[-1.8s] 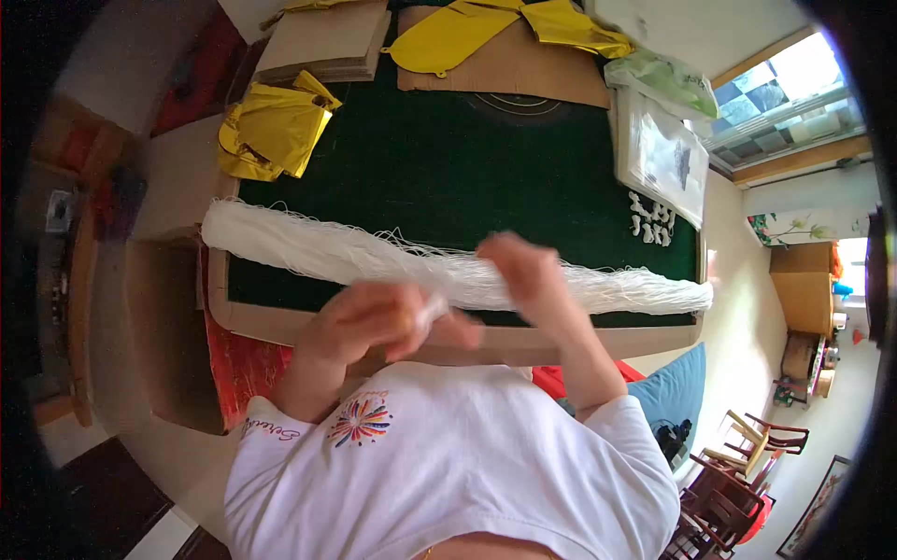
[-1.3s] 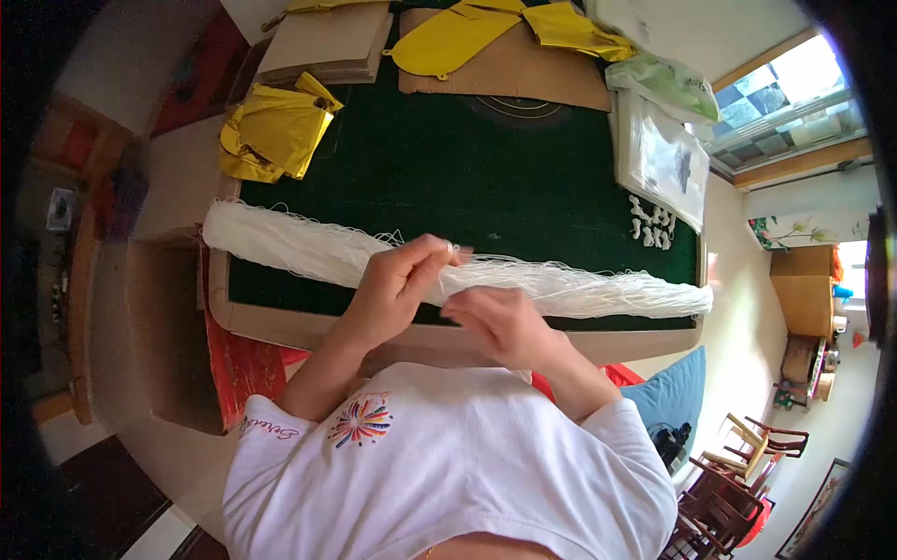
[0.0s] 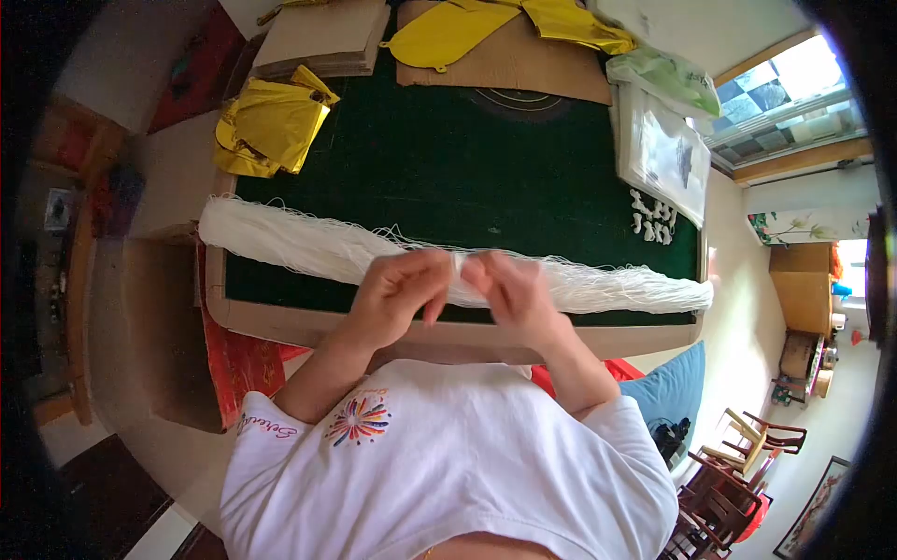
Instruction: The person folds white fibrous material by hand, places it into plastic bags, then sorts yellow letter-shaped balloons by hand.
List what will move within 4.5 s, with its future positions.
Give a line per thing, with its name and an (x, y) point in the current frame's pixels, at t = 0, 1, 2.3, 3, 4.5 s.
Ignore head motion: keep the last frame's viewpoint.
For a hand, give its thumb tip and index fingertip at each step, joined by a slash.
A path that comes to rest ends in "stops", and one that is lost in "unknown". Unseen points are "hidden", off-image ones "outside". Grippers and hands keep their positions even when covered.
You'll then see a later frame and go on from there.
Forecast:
white string: (458, 263) (472, 259) (456, 244) (476, 258) (684, 239)
left hand: (439, 270)/(461, 275) (463, 256)/(464, 276) (439, 253)/(440, 240) (467, 272)/(467, 268) (420, 258)/(432, 245)
right hand: (480, 276)/(470, 269) (474, 275)/(472, 249) (487, 282)/(483, 275) (481, 256)/(483, 248) (687, 236)/(687, 230)

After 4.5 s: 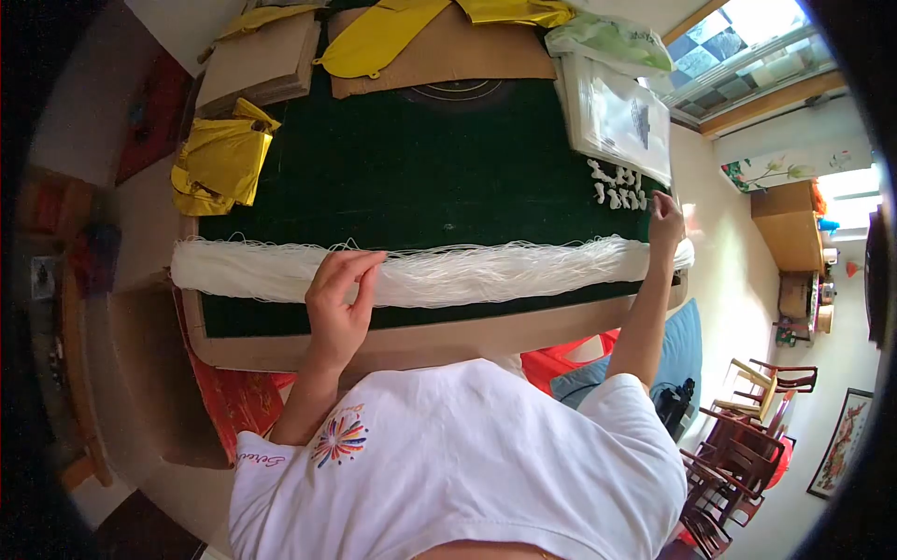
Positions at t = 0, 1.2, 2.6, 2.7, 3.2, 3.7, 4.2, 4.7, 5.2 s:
white string: hidden hidden (511, 245) (508, 237) (514, 227) (481, 240) (440, 254) (346, 240) (407, 242)
bunch of small white string bundles: (617, 186) (612, 184) (633, 195) stops
left hand: (373, 268)/(381, 254) (368, 268)/(379, 254) (434, 300)/(447, 286) (434, 301)/(445, 287) (424, 282)/(430, 270) (421, 274)/(426, 263) (439, 275)/(439, 267) (291, 230)/(275, 201) (393, 246)/(404, 238)
right hand: (656, 197)/(655, 191) (602, 184)/(598, 176) (528, 239)/(527, 233) (526, 231)/(526, 227) (544, 220)/(537, 209) (493, 239)/(490, 234) (440, 272)/(434, 222) (437, 255)/(433, 249) (436, 309)/(429, 306)

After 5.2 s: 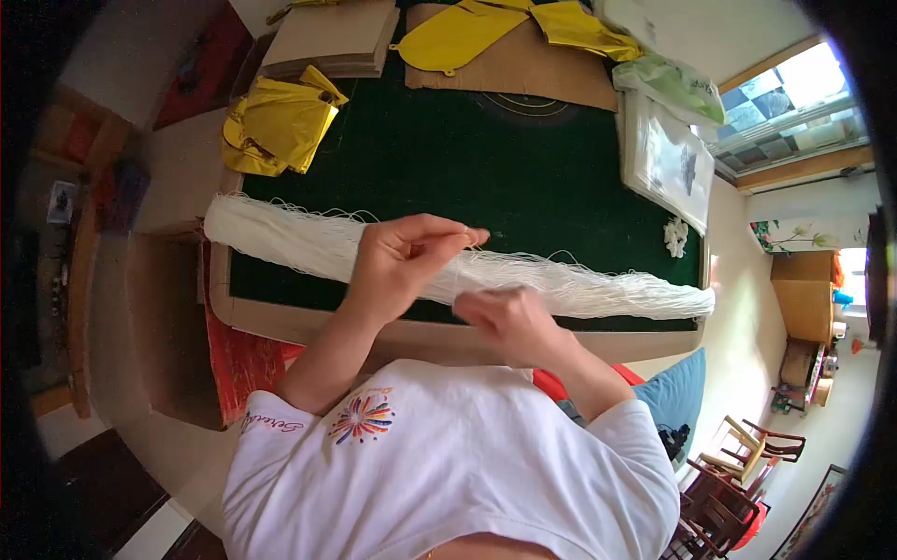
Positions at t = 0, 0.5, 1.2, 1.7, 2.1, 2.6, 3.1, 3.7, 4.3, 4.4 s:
white string: (468, 241) (466, 257) (469, 295) (466, 283) (475, 317) (477, 310) (469, 277) (463, 256) (476, 258) (473, 262)
left hand: (459, 242)/(471, 236) (453, 258)/(467, 268) (453, 298)/(460, 308) (456, 278)/(465, 274) (464, 324)/(476, 326) (464, 336)/(479, 340) (453, 286)/(467, 283) (456, 266)/(471, 259) (462, 270)/(469, 260) (466, 272)/(473, 264)
right hand: (478, 311)/(472, 307) (474, 282)/(465, 273) (476, 301)/(472, 288) (473, 319)/(472, 308) (478, 304)/(474, 290) (477, 300)/(477, 286) (479, 302)/(473, 284) (489, 264)/(481, 256) (486, 266)/(491, 246) (487, 274)/(486, 252)

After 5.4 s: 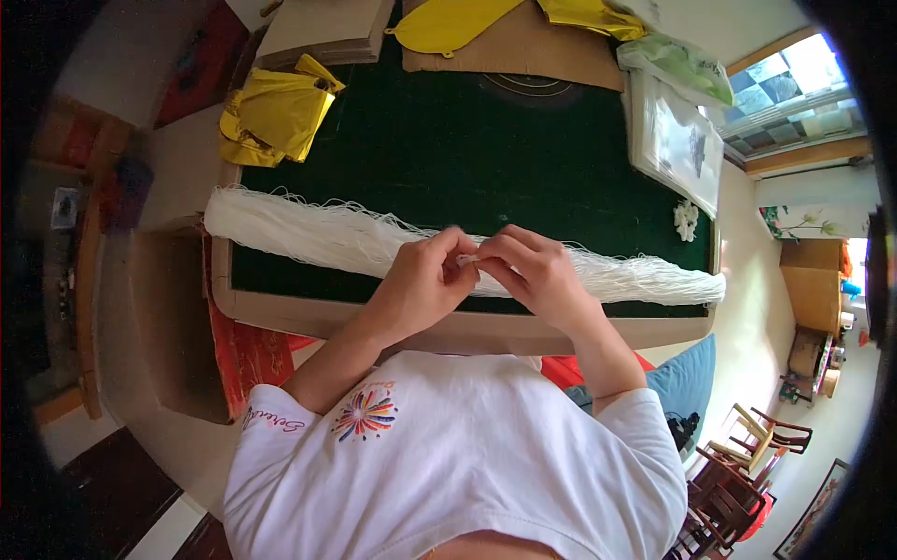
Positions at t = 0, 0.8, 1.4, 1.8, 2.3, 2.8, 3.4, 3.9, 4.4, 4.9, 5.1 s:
white string: (465, 260) (486, 250) (500, 267) (488, 266) (500, 256) (668, 203) stops
white string: hidden hidden hidden hidden hidden hidden (558, 234) (448, 207) (417, 213) (478, 232) (488, 265)
left hand: (472, 269)/(467, 246) (473, 253)/(477, 245) (489, 276)/(489, 274) (480, 268)/(478, 267) (480, 265)/(488, 252) (464, 254)/(474, 243) (468, 254)/(477, 242) (398, 188)/(402, 179) (352, 184)/(339, 160) (472, 237)/(480, 234) (470, 276)/(481, 280)
right hand: (488, 262)/(484, 250) (508, 262)/(508, 255) (505, 252)/(506, 242) (497, 262)/(500, 254) (509, 263)/(512, 255) (675, 216)/(674, 205) (575, 235)/(576, 228) (486, 256)/(482, 233) (511, 253)/(509, 249) (478, 299)/(465, 299) (515, 240)/(507, 235)

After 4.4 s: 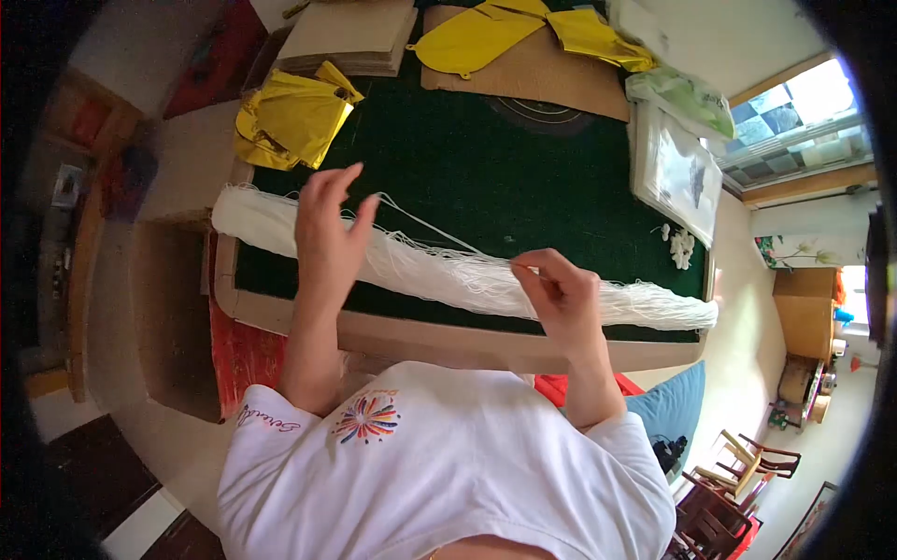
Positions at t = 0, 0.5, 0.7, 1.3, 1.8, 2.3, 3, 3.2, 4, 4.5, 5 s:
white string: (432, 228) (489, 250) (497, 282) (435, 237) (493, 298) (486, 297) (473, 241) (485, 300) (481, 257) (492, 281) (483, 281)
left hand: (369, 195)/(359, 171) (484, 255)/(491, 253) (479, 292)/(489, 297) (433, 237)/(440, 243) (478, 293)/(481, 299) (470, 306)/(483, 312) (473, 271)/(483, 268) (474, 318)/(486, 315) (470, 288)/(495, 273) (475, 288)/(484, 282) (470, 279)/(474, 288)
right hand: (519, 273)/(517, 268) (483, 315)/(472, 314) (523, 261)/(517, 255) (465, 336)/(460, 328) (496, 317)/(497, 303) (495, 289)/(493, 286) (481, 322)/(478, 305) (482, 308)/(480, 298) (489, 306)/(479, 293) (513, 270)/(507, 253) (490, 296)/(489, 279)

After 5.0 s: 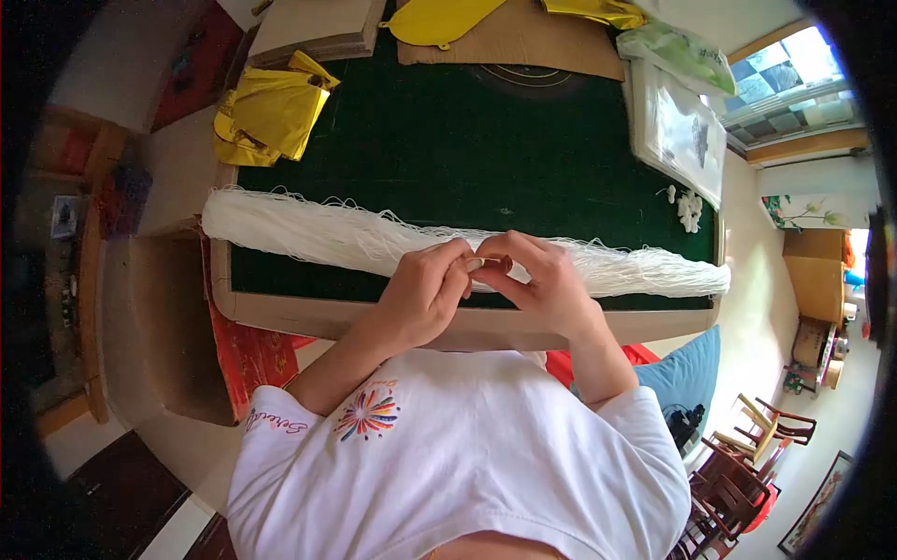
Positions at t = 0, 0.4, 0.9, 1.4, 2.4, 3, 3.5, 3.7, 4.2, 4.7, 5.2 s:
white string: (476, 260) (478, 258) (473, 251) (473, 252) (469, 259) (484, 261) (484, 260) (490, 260) (478, 260) (478, 250) (662, 191)
left hand: (462, 260)/(467, 269) (463, 254)/(464, 263) (463, 251)/(460, 230) (472, 246)/(470, 205) (459, 243)/(460, 218) (475, 259)/(480, 256) (470, 265)/(474, 258) (476, 270)/(478, 262) (478, 263)/(479, 252) (472, 258)/(472, 251) (453, 245)/(466, 235)
right hand: (485, 276)/(482, 258) (477, 271)/(479, 252) (477, 272)/(491, 240) (471, 273)/(471, 248) (477, 269)/(482, 260) (497, 267)/(492, 260) (508, 253)/(505, 242) (510, 252)/(509, 246) (490, 263)/(491, 257) (497, 249)/(495, 246) (667, 194)/(671, 191)

